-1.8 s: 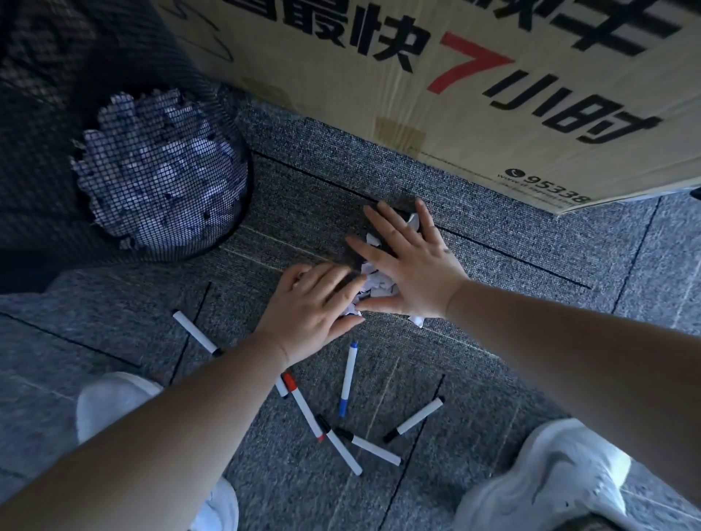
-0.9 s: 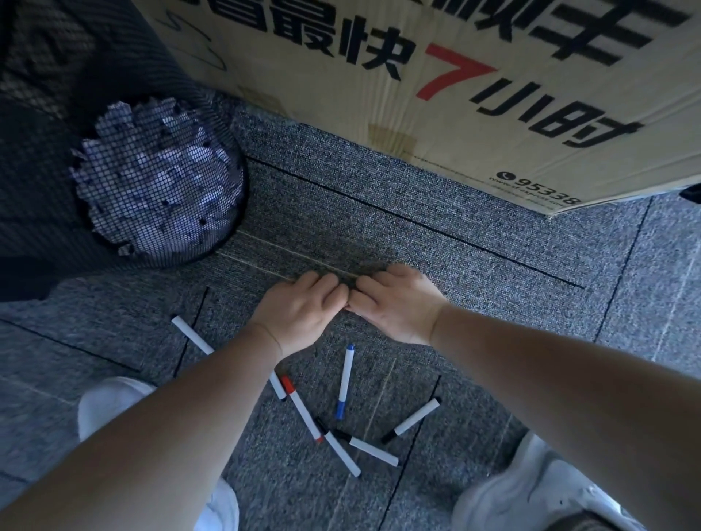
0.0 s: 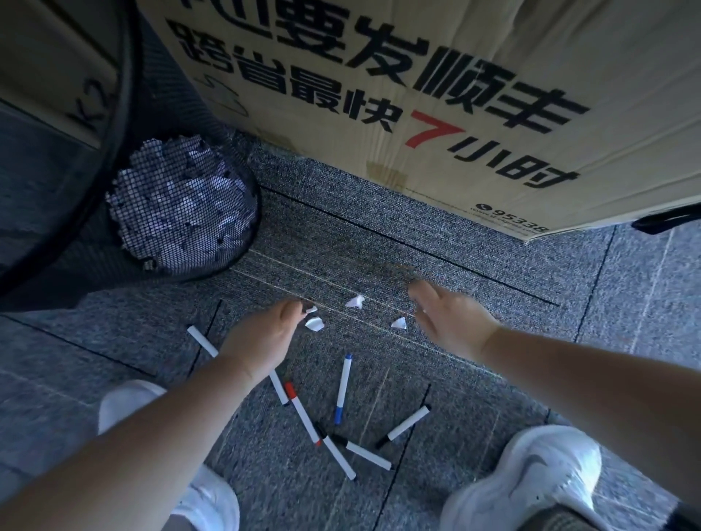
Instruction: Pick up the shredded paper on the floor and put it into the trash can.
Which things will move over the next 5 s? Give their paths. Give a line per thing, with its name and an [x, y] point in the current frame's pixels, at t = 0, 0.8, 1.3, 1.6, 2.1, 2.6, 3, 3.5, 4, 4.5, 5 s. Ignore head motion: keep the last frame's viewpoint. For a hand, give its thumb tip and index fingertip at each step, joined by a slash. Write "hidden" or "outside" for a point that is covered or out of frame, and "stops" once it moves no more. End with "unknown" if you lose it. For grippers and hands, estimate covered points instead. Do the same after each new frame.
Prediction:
shredded white paper: [311, 311] [356, 303] [383, 311] [400, 316] [428, 324] [418, 314] [374, 321] [376, 319] [377, 319] [384, 310] [407, 269]
left hand: [286, 326]/[286, 325] [319, 316]/[312, 309] [293, 336]/[314, 307] [338, 314]/[354, 295] [376, 323]/[390, 307] [377, 335]/[389, 314] [365, 338]/[390, 320] [331, 307]/[331, 309] [319, 311]/[323, 312] [319, 297]/[320, 297] [316, 287]/[325, 286]
right hand: [414, 307]/[409, 292] [352, 315]/[367, 288] [377, 305]/[368, 290] [433, 307]/[431, 299] [443, 332]/[432, 303] [444, 321]/[434, 309] [435, 323]/[426, 315] [396, 322]/[393, 316] [395, 326]/[391, 306] [396, 324]/[388, 314] [430, 286]/[420, 272]

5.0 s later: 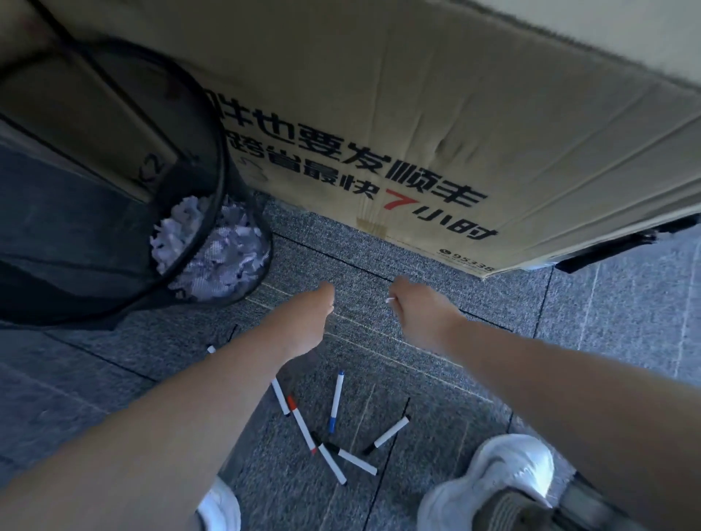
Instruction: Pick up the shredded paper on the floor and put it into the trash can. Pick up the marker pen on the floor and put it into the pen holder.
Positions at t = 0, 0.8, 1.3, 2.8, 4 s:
shredded white paper: [390, 300] [213, 160] [207, 247] stops
black-capped white marker: [211, 349] [211, 349] [211, 349] [211, 349] [232, 331]
left hand: [316, 310]/[323, 309] [70, 204]/[58, 189] [81, 190]/[44, 143] [249, 398]/[239, 339] [233, 377]/[226, 336]
right hand: [405, 310]/[397, 300] [157, 149]/[160, 144] [89, 174]/[90, 123] [297, 381]/[284, 333] [348, 396]/[341, 392]

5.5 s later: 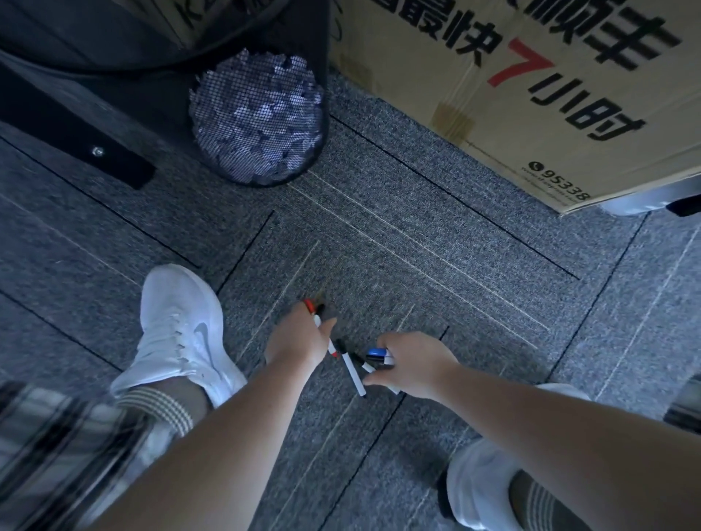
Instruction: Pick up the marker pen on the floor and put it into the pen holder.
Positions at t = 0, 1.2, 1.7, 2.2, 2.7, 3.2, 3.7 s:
black-capped white marker: [321, 321] [304, 291] [302, 142] hidden hidden hidden hidden
red-capped white marker: [322, 328] [305, 288] [303, 120] hidden hidden hidden hidden
blue-capped white marker: [381, 355] [355, 336] [419, 198] hidden hidden hidden hidden
black-capped white marker: [382, 360] [357, 337] [417, 205] hidden hidden hidden hidden
black-capped white marker: [375, 372] [359, 340] [416, 208] hidden hidden hidden hidden
black-capped white marker: [352, 369] [301, 294] [290, 122] hidden hidden hidden hidden
left hand: [330, 314]/[307, 316] [315, 290]/[301, 310] [324, 118]/[300, 139] unknown
right hand: [361, 376]/[383, 360] [354, 353]/[358, 348] [396, 213]/[395, 186] unknown

